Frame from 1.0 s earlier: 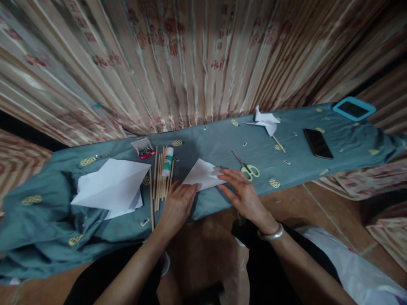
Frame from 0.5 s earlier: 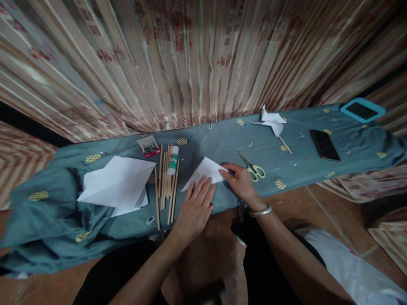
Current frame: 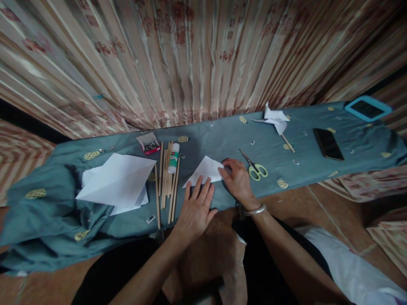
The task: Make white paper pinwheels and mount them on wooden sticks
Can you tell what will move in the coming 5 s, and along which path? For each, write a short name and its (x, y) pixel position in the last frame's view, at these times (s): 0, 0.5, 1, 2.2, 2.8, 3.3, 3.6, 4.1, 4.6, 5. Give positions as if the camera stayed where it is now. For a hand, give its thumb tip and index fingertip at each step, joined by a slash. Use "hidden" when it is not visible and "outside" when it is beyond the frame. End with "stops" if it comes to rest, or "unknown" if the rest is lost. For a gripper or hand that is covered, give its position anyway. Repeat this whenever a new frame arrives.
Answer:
white square paper sheet: (205, 171) (205, 171) (208, 171) (209, 173) (222, 173) (222, 169) (227, 170) (233, 180) (228, 185) (224, 184)
left hand: (215, 207)/(214, 187) (217, 210)/(214, 188) (216, 209)/(214, 188) (199, 212)/(203, 194) (226, 220)/(228, 203) (209, 198)/(212, 188) (217, 197)/(225, 181) (224, 191)/(227, 190) (220, 204)/(224, 201) (212, 196)/(213, 194)
right hand: (221, 168)/(221, 164) (222, 168)/(222, 164) (223, 178)/(227, 162) (238, 190)/(226, 178) (236, 176)/(235, 161) (219, 187)/(223, 165) (238, 181)/(237, 165) (249, 188)/(259, 165) (248, 198)/(240, 197) (244, 189)/(240, 192)

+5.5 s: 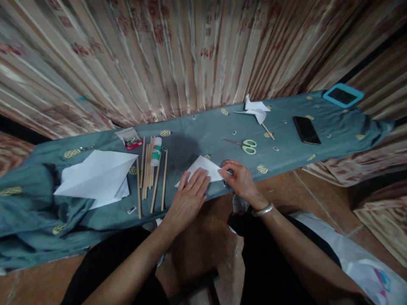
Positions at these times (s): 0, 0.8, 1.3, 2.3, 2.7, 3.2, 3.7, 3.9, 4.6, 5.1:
white square paper sheet: (202, 169) (202, 168) (201, 169) (204, 174) (205, 173) (202, 173) (202, 172) (202, 172) (208, 152) (194, 170)
left hand: (204, 194)/(210, 179) (207, 195)/(208, 176) (207, 197)/(208, 177) (184, 211)/(186, 191) (183, 211)/(185, 191) (183, 212)/(186, 190) (183, 211)/(186, 190) (183, 212)/(185, 190) (179, 200)/(172, 177) (187, 187)/(187, 189)
right hand: (220, 170)/(220, 174) (220, 168)/(221, 172) (210, 176)/(215, 161) (234, 174)/(235, 164) (242, 163)/(235, 159) (222, 169)/(219, 165) (221, 171)/(218, 163) (220, 173)/(216, 168) (231, 161)/(231, 159) (222, 170)/(220, 167)

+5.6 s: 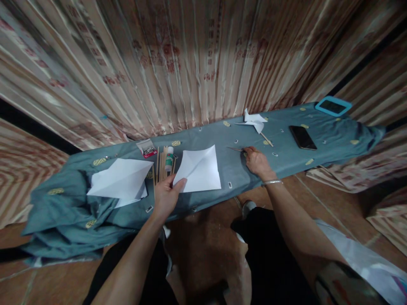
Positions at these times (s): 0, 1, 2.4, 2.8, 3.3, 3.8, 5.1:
white square paper sheet: (199, 170) (169, 155) (178, 157) (177, 157) (178, 157) (182, 159) (188, 164)
green-handled scissors: (243, 152) (215, 179) (207, 191) stops
left hand: (186, 180)/(184, 177) (159, 164)/(156, 162) (169, 166)/(166, 166) (169, 167)/(166, 166) (170, 167)/(167, 166) (172, 168)/(169, 166) (178, 172)/(175, 170)
right hand: (249, 155)/(244, 150) (216, 182)/(208, 180) (207, 204)/(199, 194) (206, 204)/(199, 195) (204, 201)/(198, 195) (203, 201)/(198, 194) (203, 199)/(201, 194)

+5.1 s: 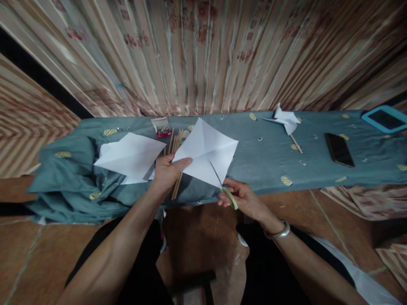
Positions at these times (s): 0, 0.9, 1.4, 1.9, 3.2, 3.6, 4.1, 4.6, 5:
white square paper sheet: (205, 152) (205, 153) (194, 143) (219, 169) (220, 152) (210, 151) (192, 139) (193, 139) (196, 141)
green-handled scissors: (223, 187) (223, 187) (238, 190) (258, 161) (245, 158) (237, 161) (223, 179) (222, 190) (222, 189)
left hand: (194, 160)/(189, 157) (194, 160)/(190, 157) (183, 152)/(179, 149) (206, 173)/(202, 169) (223, 167)/(220, 166) (215, 165)/(202, 149) (198, 152)/(188, 141) (199, 153)/(187, 141) (202, 155)/(190, 141)
right hand: (217, 196)/(214, 189) (217, 195)/(213, 187) (239, 200)/(230, 195) (247, 172)/(250, 156) (233, 164)/(237, 154) (224, 167)/(228, 162) (216, 188)/(213, 183) (215, 198)/(212, 197) (215, 197)/(211, 195)

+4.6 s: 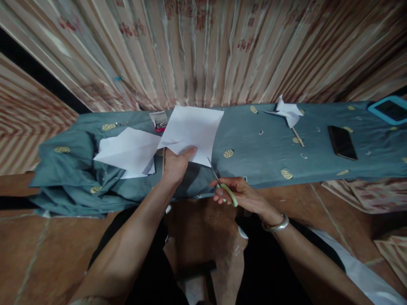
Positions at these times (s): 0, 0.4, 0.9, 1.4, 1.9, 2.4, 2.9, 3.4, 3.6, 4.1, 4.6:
white square paper sheet: (191, 133) (195, 135) (196, 136) (196, 136) (196, 136) (195, 136) (197, 138) (199, 139) stops
left hand: (198, 147)/(185, 135) (201, 149)/(188, 135) (201, 150)/(188, 135) (201, 150)/(188, 134) (200, 150)/(187, 134) (199, 150)/(190, 138) (202, 152)/(192, 138) (203, 153)/(193, 141) (203, 154)/(194, 140) (205, 156)/(199, 147) (206, 157)/(199, 148)

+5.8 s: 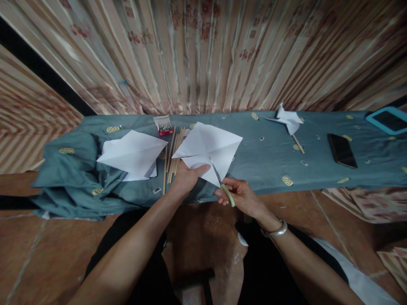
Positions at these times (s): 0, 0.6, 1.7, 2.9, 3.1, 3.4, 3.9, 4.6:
white square paper sheet: (208, 151) (208, 151) (195, 145) (223, 160) (222, 150) (212, 148) (198, 143) (194, 137)
green-handled scissors: (222, 184) (222, 184) (248, 173) (256, 154) (256, 153) (246, 154) (231, 167) (214, 189)
left hand: (210, 165)/(204, 157) (211, 166)/(204, 159) (200, 158)/(191, 145) (210, 162)/(214, 162) (205, 155)/(209, 156) (221, 165)/(218, 164) (209, 161)/(202, 152) (205, 156)/(199, 147)
right hand: (213, 194)/(216, 192) (213, 195)/(218, 195) (241, 181)/(238, 176) (243, 162)/(244, 156) (242, 157)/(244, 154) (232, 158)/(234, 156) (220, 168)/(220, 167) (206, 193)/(202, 197)

